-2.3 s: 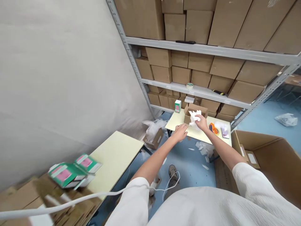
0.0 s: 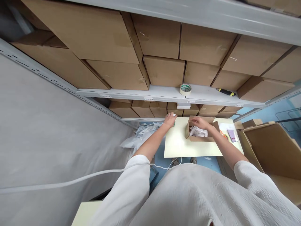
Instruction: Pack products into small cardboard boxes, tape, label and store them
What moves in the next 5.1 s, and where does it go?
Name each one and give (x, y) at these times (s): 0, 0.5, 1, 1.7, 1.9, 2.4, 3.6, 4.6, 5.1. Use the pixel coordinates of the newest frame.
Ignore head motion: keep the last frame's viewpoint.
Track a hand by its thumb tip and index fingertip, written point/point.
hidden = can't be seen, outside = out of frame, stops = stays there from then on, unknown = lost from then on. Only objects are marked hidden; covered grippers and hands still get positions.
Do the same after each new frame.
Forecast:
green and white product box: (173, 119) (176, 114) (206, 118) (206, 131) (206, 131) (206, 131) hidden hidden hidden
left hand: (174, 124)/(177, 117) (176, 117)/(180, 110) (198, 120)/(201, 108) (194, 127)/(196, 122) (192, 124)/(193, 119) (189, 131)/(192, 120) (195, 132)/(198, 127) (196, 136)/(198, 129) (196, 135)/(198, 129)

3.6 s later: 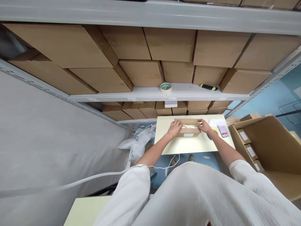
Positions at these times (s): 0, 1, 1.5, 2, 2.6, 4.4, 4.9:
orange and blue tape dispenser: (212, 133) (210, 131) (211, 130) (194, 120) (190, 120) (187, 122) (189, 120)
right hand: (197, 125)/(197, 121) (208, 134)/(209, 135) (213, 134)/(212, 132) (200, 121)/(197, 119) (194, 124)/(195, 121) (195, 127)/(194, 121) (195, 125)/(195, 118)

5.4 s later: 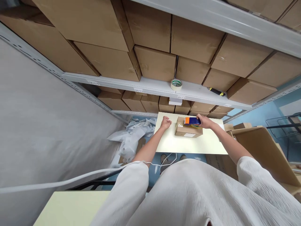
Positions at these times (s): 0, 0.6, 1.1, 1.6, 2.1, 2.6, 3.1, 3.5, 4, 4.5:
orange and blue tape dispenser: (192, 121) (193, 121) (192, 121) (192, 122) (210, 126) (216, 128) (214, 128) (205, 127) (204, 127) (203, 129)
left hand: (172, 123)/(168, 119) (178, 126)/(174, 122) (178, 124)/(178, 118) (182, 130)/(182, 116) stops
right hand: (196, 126)/(198, 120) (196, 125)/(197, 119) (196, 125)/(197, 119) (197, 126)/(198, 121) (214, 129)/(215, 126) (219, 131)/(220, 128) (219, 130)/(215, 127) (209, 130)/(206, 125) (208, 129)/(204, 125) (207, 131)/(202, 125)

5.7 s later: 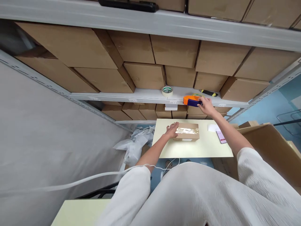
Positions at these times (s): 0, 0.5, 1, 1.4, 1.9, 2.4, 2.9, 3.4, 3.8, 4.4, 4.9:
orange and blue tape dispenser: (193, 101) (188, 94) stops
left hand: (178, 135)/(180, 122) (178, 136)/(181, 124) (182, 135)/(188, 127) (200, 136)/(205, 131) (210, 136)/(210, 131) (210, 135)/(209, 132) (209, 135)/(208, 132) (210, 128)/(209, 125) (207, 128)/(208, 126) (204, 128)/(204, 124) (204, 127)/(204, 123)
right hand: (199, 105)/(197, 101) (193, 98)/(192, 93) (208, 126)/(208, 121) (220, 136)/(218, 133) (215, 131)/(214, 130) (208, 128)/(208, 126) (211, 127)/(209, 127) (215, 126)/(213, 126) (219, 127)/(215, 127) (222, 129)/(218, 127) (223, 129)/(220, 128)

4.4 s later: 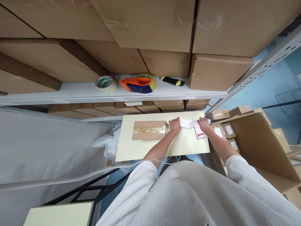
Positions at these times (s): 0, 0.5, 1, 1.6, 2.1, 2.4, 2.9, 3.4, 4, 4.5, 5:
small brown cardboard box: (149, 131) (149, 131) (149, 131) (149, 131) (149, 131) (149, 131) (151, 136) (150, 135) (148, 135) (150, 134) (152, 137)
white shipping label: (185, 123) (182, 124) (180, 124) (174, 121) (152, 129) (149, 131) (150, 131) (150, 132) (149, 133) (151, 131) (153, 135)
left hand: (178, 126)/(179, 121) (176, 125)/(178, 120) (177, 124)/(178, 120) (167, 122)/(165, 115) unknown
right hand: (200, 125)/(197, 122) (203, 124)/(200, 122) (201, 126)/(198, 125) (176, 125)/(177, 120) (156, 128)/(160, 126) (153, 132)/(155, 129) (156, 131)/(158, 123) (156, 132)/(156, 124) (149, 143)/(153, 129) (155, 140)/(159, 123) (158, 147)/(159, 126)

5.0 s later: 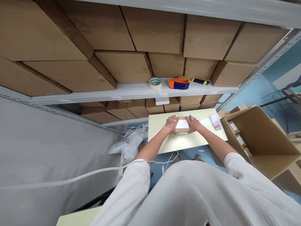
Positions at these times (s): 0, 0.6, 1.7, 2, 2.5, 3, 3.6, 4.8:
small brown cardboard box: (182, 126) (195, 130) (266, 140) (265, 137) (257, 139) (258, 132) (234, 123) (257, 126)
white shipping label: (182, 124) (195, 129) (267, 140) (267, 137) (259, 138) (259, 132) (234, 122) (257, 126)
left hand: (178, 135)/(179, 118) (188, 139)/(194, 122) (249, 142)/(265, 132) (249, 137)/(264, 131) (242, 139)/(254, 136) (246, 136)/(250, 131) (227, 127)/(229, 125) (252, 140)/(253, 135)
right hand: (187, 134)/(185, 118) (200, 140)/(199, 122) (262, 151)/(274, 136) (260, 147)/(273, 135) (252, 152)/(259, 140) (253, 144)/(259, 137) (231, 131)/(233, 127) (260, 144)/(256, 139)

